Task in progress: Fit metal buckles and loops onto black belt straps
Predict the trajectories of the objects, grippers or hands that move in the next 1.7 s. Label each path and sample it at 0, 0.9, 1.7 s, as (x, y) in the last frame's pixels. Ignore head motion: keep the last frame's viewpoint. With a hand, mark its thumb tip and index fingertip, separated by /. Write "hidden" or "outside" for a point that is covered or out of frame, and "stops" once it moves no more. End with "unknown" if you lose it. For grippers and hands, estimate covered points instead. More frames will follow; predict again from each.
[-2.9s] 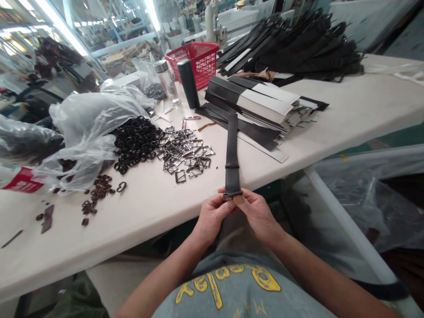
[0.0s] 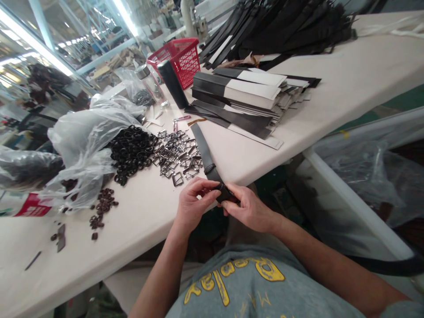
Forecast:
black belt strap with buckle: (213, 177) (225, 167) (217, 181)
small black belt loop: (219, 188) (228, 182) (223, 187)
left hand: (220, 193)/(219, 189) (227, 190)/(217, 186) (216, 183)/(226, 173)
right hand: (223, 201)/(224, 202) (229, 183)/(230, 190) (226, 192)/(224, 198)

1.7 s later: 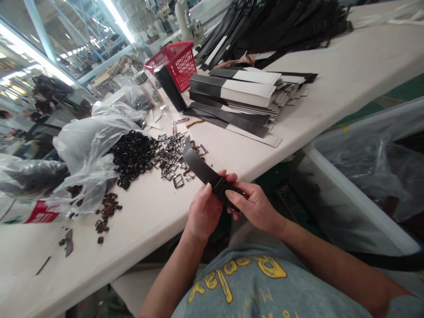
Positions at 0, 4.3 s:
black belt strap with buckle: (215, 182) (301, 56)
right hand: (224, 192)/(223, 198) (305, 67)/(311, 60)

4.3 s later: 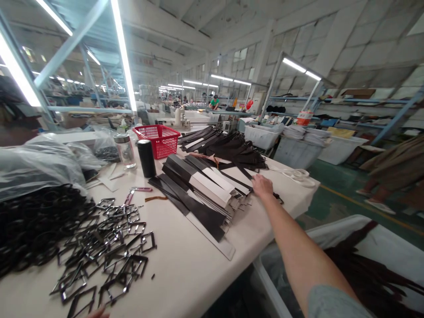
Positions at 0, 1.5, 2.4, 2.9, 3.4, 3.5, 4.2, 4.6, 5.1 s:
plain black belt strap: hidden hidden hidden outside outside outside outside (165, 307) (163, 301)
stack of black and white straps: (202, 185) hidden (187, 198) stops

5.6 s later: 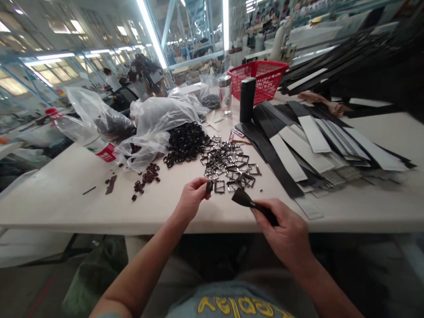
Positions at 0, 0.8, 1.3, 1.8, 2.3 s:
plain black belt strap: (256, 206) (244, 214) (253, 235) (250, 234) (245, 237)
small black belt loop: (209, 186) (230, 208) (240, 227) hidden hidden
left hand: (208, 181)/(208, 184) (229, 198)/(234, 201) (240, 212)/(246, 220) (249, 229)/(259, 217) (232, 225)/(248, 215)
right hand: (261, 212)/(260, 211) (254, 222)/(245, 210) (260, 244)/(249, 231) unknown

